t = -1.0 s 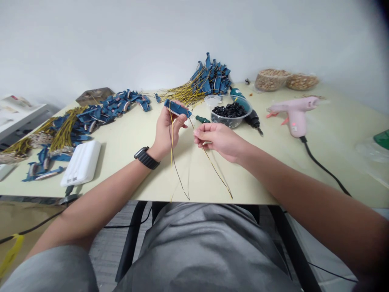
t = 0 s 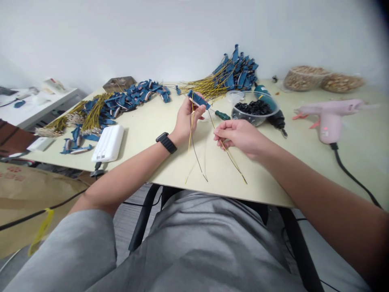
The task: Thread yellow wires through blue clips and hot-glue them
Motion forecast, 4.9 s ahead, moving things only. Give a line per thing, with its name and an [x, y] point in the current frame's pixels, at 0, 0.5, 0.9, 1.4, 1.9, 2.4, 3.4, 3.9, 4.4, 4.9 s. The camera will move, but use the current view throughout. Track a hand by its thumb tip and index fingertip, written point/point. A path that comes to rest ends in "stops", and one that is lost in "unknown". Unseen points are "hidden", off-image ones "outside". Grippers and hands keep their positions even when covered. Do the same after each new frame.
blue clip with yellow and black wires: [199, 100] [198, 100] [200, 100] [204, 104] [208, 107] [212, 112] [217, 117] stops
pink hot glue gun: [330, 114] [330, 114] [330, 114] [330, 112] [362, 93] [275, 102] [264, 111] stops
left hand: [207, 105]/[202, 99] [206, 104]/[201, 99] [209, 106]/[203, 100] [213, 109]/[207, 103] [218, 114]/[211, 110] [223, 118]/[216, 117] [226, 125]/[220, 121] stops
right hand: [212, 133]/[217, 136] [212, 136]/[215, 139] [242, 133]/[246, 137] [324, 130]/[334, 136] [332, 116]/[324, 119] [256, 118]/[256, 126] [247, 126]/[256, 135] [250, 126]/[258, 137] [250, 128]/[259, 137] [251, 128]/[262, 137]

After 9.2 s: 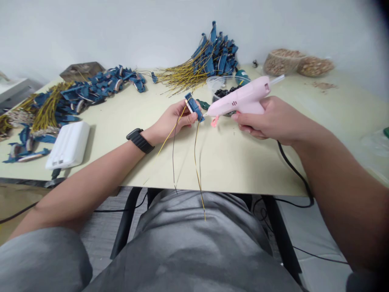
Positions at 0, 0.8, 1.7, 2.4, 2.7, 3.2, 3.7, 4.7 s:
pink hot glue gun: [243, 101] [243, 101] [243, 99] [245, 101] [245, 100] [253, 95] [251, 98] hidden
left hand: [207, 116]/[198, 115] [207, 117]/[199, 116] [206, 124]/[201, 117] [209, 125]/[203, 117] [210, 125]/[203, 116] [207, 124]/[201, 115] [207, 121]/[200, 113] [206, 119]/[198, 111]
right hand: [225, 122]/[246, 123] [225, 121]/[246, 122] [229, 117]/[230, 126] [228, 122]/[242, 127] [230, 122]/[238, 124] [235, 119]/[249, 124] [234, 121]/[246, 124] [239, 115]/[246, 118]

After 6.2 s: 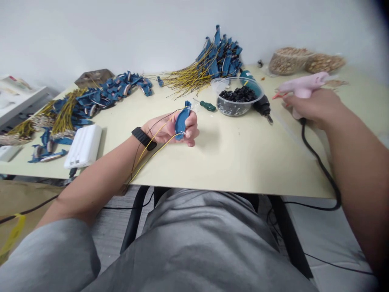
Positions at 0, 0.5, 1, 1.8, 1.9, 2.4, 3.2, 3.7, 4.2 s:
blue clip with yellow and black wires: [182, 121] [188, 128] [195, 129] [200, 122] [200, 120] [202, 115] [210, 113] [216, 116] [234, 126]
left hand: [177, 125]/[180, 128] [183, 133]/[186, 134] [189, 130]/[195, 136] [196, 132]/[204, 126] [200, 126]/[206, 123] [202, 123]/[205, 120] [201, 121]/[202, 127] [200, 104]/[204, 134] [211, 110]/[205, 129]

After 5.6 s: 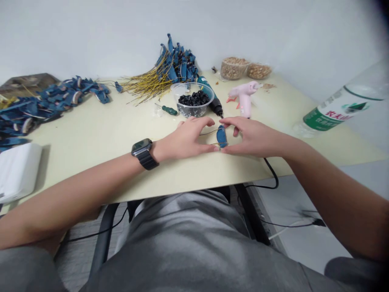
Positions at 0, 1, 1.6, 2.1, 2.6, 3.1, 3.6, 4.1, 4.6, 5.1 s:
left hand: [220, 150]/[214, 128] [224, 150]/[220, 131] [224, 150]/[212, 141] [224, 150]/[212, 145] [223, 150]/[213, 146] [223, 152]/[212, 143] [218, 142]/[216, 144] [219, 144]/[216, 146] [220, 146]/[213, 146] [219, 145]/[212, 146]
right hand: [222, 150]/[217, 123] [229, 142]/[229, 145] [226, 142]/[227, 147] [226, 144]/[228, 148] [225, 144]/[227, 148] [223, 146]/[226, 148] stops

